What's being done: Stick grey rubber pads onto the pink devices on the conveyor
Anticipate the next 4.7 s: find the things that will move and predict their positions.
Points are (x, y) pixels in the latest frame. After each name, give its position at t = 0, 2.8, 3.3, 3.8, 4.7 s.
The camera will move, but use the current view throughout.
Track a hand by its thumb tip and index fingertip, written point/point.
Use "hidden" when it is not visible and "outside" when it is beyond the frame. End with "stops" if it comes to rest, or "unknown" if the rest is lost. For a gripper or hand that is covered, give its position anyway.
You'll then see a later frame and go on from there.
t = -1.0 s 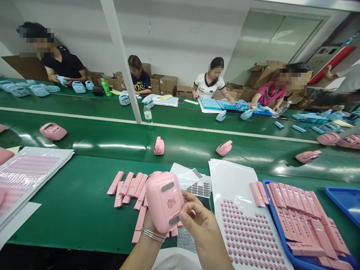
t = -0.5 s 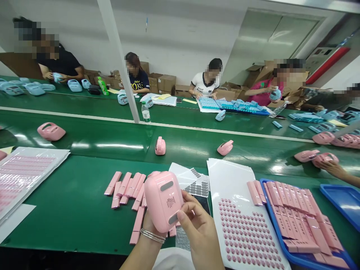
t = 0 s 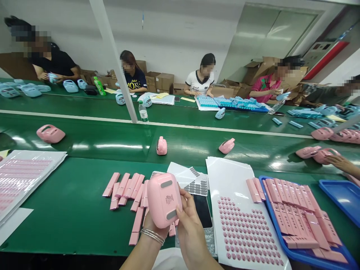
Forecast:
pink rounded device: (164, 200) (198, 147) stops
pink rounded device: (162, 146) hidden hidden hidden (166, 213)
grey rubber pad: hidden hidden hidden (187, 184) (176, 207)
right hand: (181, 202)/(179, 190) (194, 184)/(197, 179) unknown

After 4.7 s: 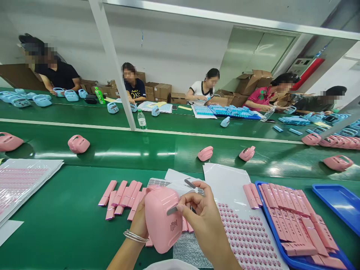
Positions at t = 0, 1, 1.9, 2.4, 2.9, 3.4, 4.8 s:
pink rounded device: (163, 218) (155, 213) (153, 207) (152, 208) (153, 206) (153, 207) hidden
grey rubber pad: (172, 211) (154, 197) (151, 194) (150, 195) (151, 192) (153, 193) hidden
grey rubber pad: (190, 184) (178, 217) (165, 221) (164, 223) (166, 220) (166, 221) hidden
left hand: (156, 192)/(162, 195) (153, 197)/(152, 206) (150, 197)/(152, 203) (152, 200)/(152, 204) (148, 195)/(149, 202) (150, 198)/(150, 204) unknown
right hand: (179, 203)/(192, 185) (184, 211)/(182, 203) (171, 214)/(171, 219) (170, 215)/(169, 220) (172, 213)/(173, 221) (171, 215)/(171, 222) (192, 199)/(195, 191)

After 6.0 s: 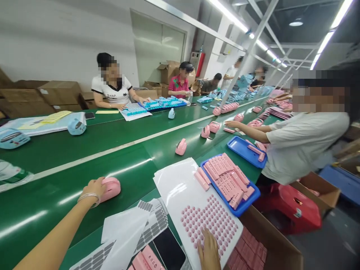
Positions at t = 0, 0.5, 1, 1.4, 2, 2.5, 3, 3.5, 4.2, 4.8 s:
pink rounded device: (109, 188) (117, 185) stops
pink stick-shaped microphone: (201, 181) (201, 181) (204, 184) (201, 222) (223, 227) (235, 219) (238, 220) (236, 214) (238, 179) (235, 182)
small round pink sticker: hidden hidden hidden hidden (213, 197) (229, 204) (231, 205) (224, 203) hidden hidden
left hand: (102, 184)/(104, 183) (145, 182)/(143, 177) (203, 185)/(206, 186) (199, 212)/(193, 212) (216, 216)/(212, 214) (229, 211)/(218, 207) (231, 212)/(219, 207) (226, 209)/(216, 205) (208, 179)/(206, 176) (206, 177)/(202, 173)

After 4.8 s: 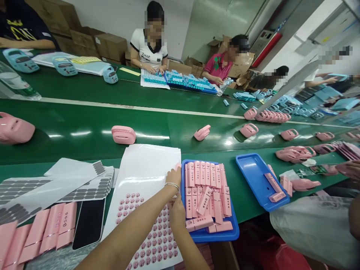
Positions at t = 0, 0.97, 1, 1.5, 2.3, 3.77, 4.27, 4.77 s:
pink stick-shaped microphone: (177, 170) (139, 227) (138, 230) (148, 240) (150, 237) (220, 213) (219, 208) (219, 208)
pink stick-shaped microphone: (53, 227) (53, 227) (53, 227) (53, 227) (53, 227) (54, 220) (55, 227) (33, 229)
small round pink sticker: hidden (152, 214) (152, 214) (151, 223) (152, 222) hidden hidden hidden
left hand: (179, 176)/(178, 170) (137, 234)/(138, 218) (139, 236)/(136, 212) (149, 251)/(145, 214) (151, 251)/(146, 214) (77, 213)/(73, 209) (55, 224)/(53, 225) (34, 232)/(30, 221)
right hand: (172, 203)/(172, 193) (161, 209)/(172, 204) (160, 209)/(172, 204) (156, 217)/(173, 210) (157, 217)/(173, 210) (197, 193)/(202, 187) (138, 194)/(142, 184) unknown

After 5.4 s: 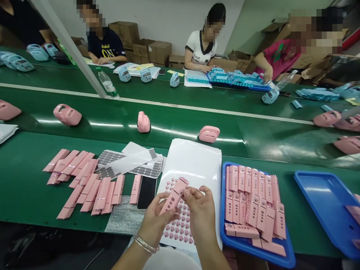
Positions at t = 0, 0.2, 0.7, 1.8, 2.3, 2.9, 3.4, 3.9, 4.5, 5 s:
pink stick-shaped microphone: (173, 197) (187, 205) (199, 210) (215, 210) (256, 204) (253, 210) stops
pink stick-shaped microphone: (136, 189) (136, 189) (136, 189) (136, 189) (139, 182) (154, 199) (178, 208) (185, 213) (195, 221) (196, 221)
small round pink sticker: (183, 191) (192, 196) (196, 198) hidden hidden hidden hidden hidden hidden hidden
small round pink sticker: hidden hidden hidden hidden hidden hidden (214, 197) (213, 200) (203, 204) (203, 204)
left hand: (175, 205)/(170, 197) (188, 215)/(179, 205) (191, 213)/(184, 200) (199, 218)/(193, 201) (142, 182)/(133, 177) (153, 190)/(149, 184) (173, 201)/(167, 189) unknown
right hand: (188, 190)/(200, 189) (196, 193)/(210, 193) (204, 195)/(219, 193) (192, 199)/(201, 189) (244, 196)/(250, 193) (213, 197)/(215, 191) (215, 195)/(222, 191) (219, 199)/(230, 199) (210, 199)/(224, 197) (209, 201)/(222, 199)

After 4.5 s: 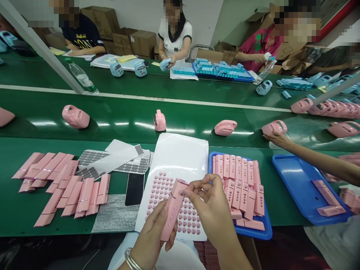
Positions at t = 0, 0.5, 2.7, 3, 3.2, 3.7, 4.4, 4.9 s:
pink stick-shaped microphone: (103, 188) (103, 188) hidden hidden (133, 198) (166, 216) (165, 221) (168, 225)
small round pink sticker: hidden hidden hidden hidden (183, 191) (178, 190) (176, 200) (171, 203)
right hand: (187, 188)/(201, 184) (187, 190)/(200, 186) (185, 191)/(185, 182) (185, 191)/(187, 181) (184, 190)/(187, 182) (182, 185)/(194, 180) (181, 195)/(194, 192) (175, 199)/(187, 192)

